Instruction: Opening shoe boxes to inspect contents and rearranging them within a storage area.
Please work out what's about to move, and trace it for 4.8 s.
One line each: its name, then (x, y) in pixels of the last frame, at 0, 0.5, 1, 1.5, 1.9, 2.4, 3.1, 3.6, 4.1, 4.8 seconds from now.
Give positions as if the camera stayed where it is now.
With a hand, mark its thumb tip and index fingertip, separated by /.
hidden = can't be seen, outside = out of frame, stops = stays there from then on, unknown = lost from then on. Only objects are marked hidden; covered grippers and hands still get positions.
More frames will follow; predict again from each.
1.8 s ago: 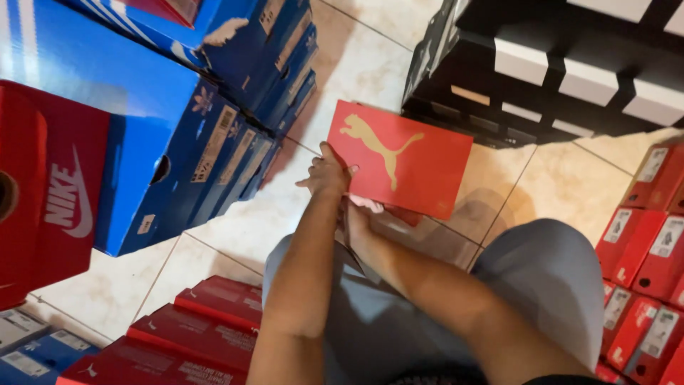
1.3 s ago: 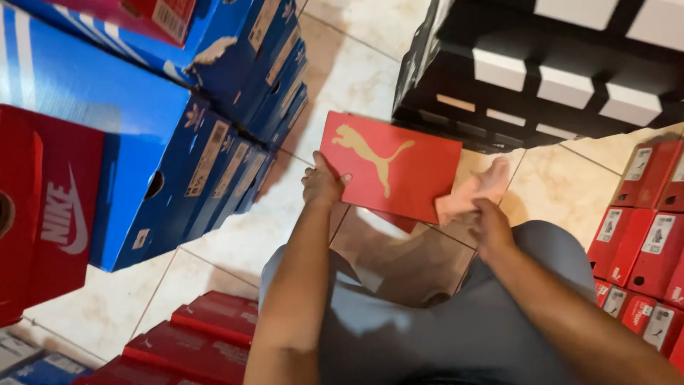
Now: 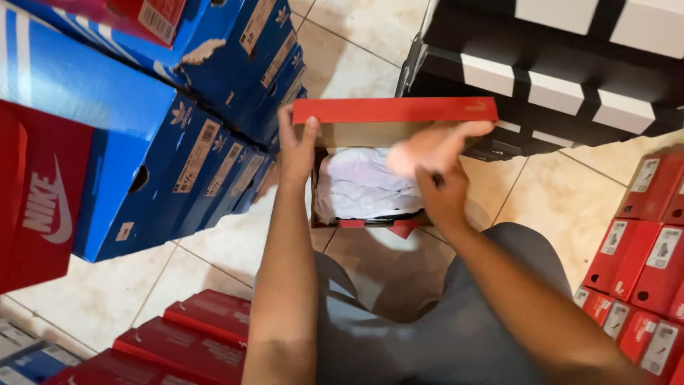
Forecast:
red Puma shoe box: (385, 163) (378, 164) (377, 167) (374, 182) (387, 187) (385, 183) (518, 202) hidden hidden outside
pink cleaning cloth: (436, 147) (356, 148) (327, 165) (486, 261) (442, 181) (433, 181) (536, 266) outside hidden outside
left hand: (317, 116)/(304, 104) (308, 122)/(307, 114) (313, 124)/(311, 115) (314, 170)/(317, 169) (333, 179)/(314, 172) (337, 166)/(324, 175) (405, 220)/(339, 165) outside/(574, 226) outside outside
right hand: (419, 172)/(424, 161) (347, 157)/(351, 157) (321, 184)/(326, 174) (514, 235)/(497, 221) (450, 185)/(453, 176) (437, 175)/(434, 179) (566, 269)/(570, 278) outside unknown

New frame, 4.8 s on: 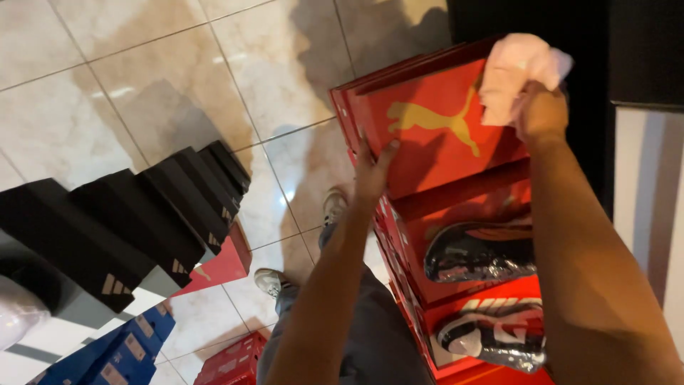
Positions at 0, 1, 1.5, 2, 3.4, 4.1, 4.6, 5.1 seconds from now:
red Puma shoe box: (440, 126) (369, 211) hidden hidden hidden hidden hidden hidden
red Puma shoe box: (217, 264) (217, 264) (217, 264) (218, 252) (232, 242) (238, 241) (235, 234) (234, 238)
pink cleaning cloth: (520, 77) (282, 282) (273, 289) (268, 257) (185, 267) (215, 217) (240, 254) (225, 241)
left hand: (393, 145)/(377, 123) (278, 312)/(275, 299) (265, 319)/(265, 312) (213, 269)/(192, 274) (213, 281)/(220, 273) (214, 277)/(221, 269) stops
right hand: (537, 87)/(529, 76) (304, 290)/(293, 272) (274, 295)/(278, 273) (264, 260)/(266, 244) (192, 273)/(194, 260) (212, 222)/(223, 206) (258, 261)/(245, 263) (238, 252)/(223, 248)

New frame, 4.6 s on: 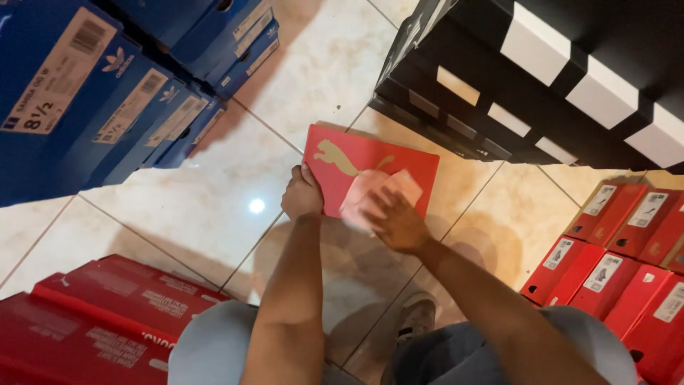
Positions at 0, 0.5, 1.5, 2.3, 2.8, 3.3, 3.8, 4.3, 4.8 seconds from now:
red Puma shoe box: (370, 176) (367, 177) (378, 175) (363, 178) (361, 173) (364, 173) (360, 168) (341, 179) (336, 183)
pink cleaning cloth: (376, 197) (392, 169) (289, 206) (287, 154) (284, 174) (291, 182) (276, 184) (268, 173) (339, 148)
left hand: (306, 168)/(303, 175) (305, 168)/(303, 174) (311, 161)/(310, 168) (285, 140)/(270, 130) (300, 156)/(299, 155) (301, 169)/(310, 151) (283, 167)/(291, 163) (271, 149)/(273, 145) (264, 104)/(251, 102)
right hand: (374, 226)/(362, 210) (376, 192)/(372, 168) (347, 230)/(343, 226) (352, 202)/(373, 161) (345, 207)/(368, 164) (346, 204)/(371, 162) (401, 163)/(415, 156) (429, 136)/(433, 150) (344, 168)/(351, 144)

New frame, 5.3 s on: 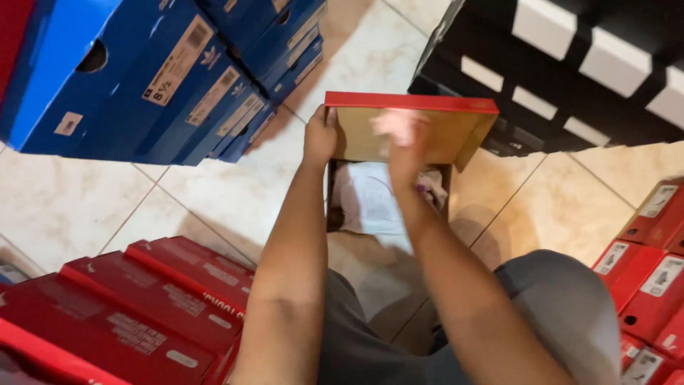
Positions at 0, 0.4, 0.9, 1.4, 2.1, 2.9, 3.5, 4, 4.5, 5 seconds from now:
red Puma shoe box: (395, 166) (402, 165) (397, 171) (399, 197) (385, 210) outside hidden outside outside outside
pink cleaning cloth: (399, 127) (449, 129) (437, 132) (490, 204) (450, 205) outside hidden outside outside outside
left hand: (332, 110)/(335, 105) (335, 114)/(336, 111) (331, 122)/(331, 119) (325, 118)/(337, 145) (346, 177)/(328, 192) outside/(425, 333) unknown
right hand: (396, 129)/(407, 123) (439, 133)/(464, 128) (416, 137)/(430, 124) (507, 200)/(501, 192) (438, 192)/(439, 201) outside unknown

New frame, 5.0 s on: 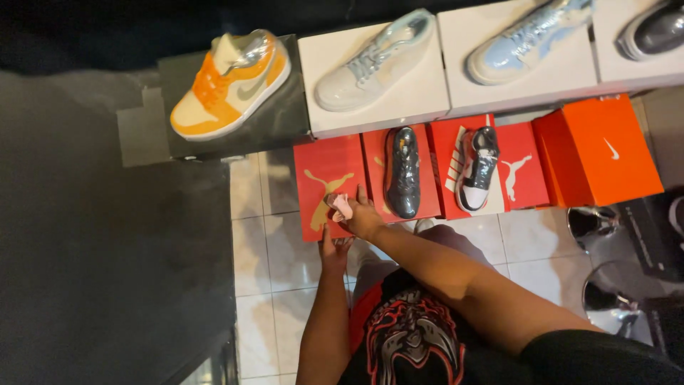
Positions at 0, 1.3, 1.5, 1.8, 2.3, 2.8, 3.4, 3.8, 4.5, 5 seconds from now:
red Puma shoe box: (331, 187) (269, 197) (269, 197) (269, 197) (269, 197) (269, 197) hidden hidden hidden hidden
pink cleaning cloth: (340, 206) (321, 271) (311, 323) outside outside outside outside outside outside outside
left hand: (325, 221)/(329, 224) (297, 305)/(290, 293) (307, 353)/(297, 338) outside outside outside outside outside outside outside
right hand: (339, 222)/(339, 202) (327, 280)/(326, 265) (323, 332)/(319, 318) outside outside outside outside outside outside outside

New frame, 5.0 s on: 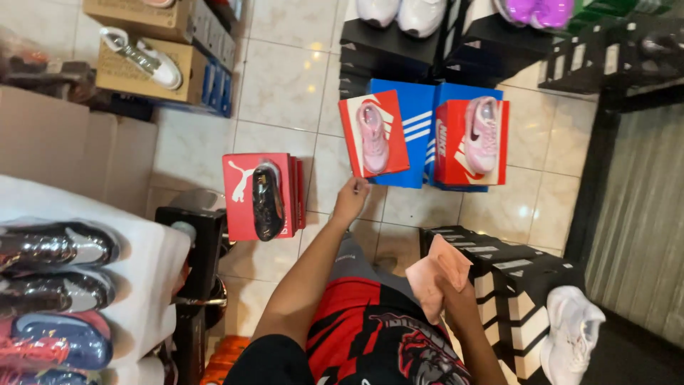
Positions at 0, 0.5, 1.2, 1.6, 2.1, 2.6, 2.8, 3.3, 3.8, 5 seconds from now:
pink cleaning cloth: (438, 275) (384, 233) (333, 202) (346, 272) outside outside outside outside outside outside
plastic-wrapped black sneaker with orange stripe: (267, 200) (267, 200) (309, 189) (345, 329) outside outside outside outside outside outside
left hand: (364, 189)/(364, 187) (284, 184)/(277, 181) (311, 192)/(296, 183) (337, 330)/(321, 289) outside outside outside outside outside outside
right hand: (442, 281)/(438, 278) (386, 238)/(394, 229) (324, 219)/(330, 188) (337, 319)/(322, 288) outside outside outside outside outside outside

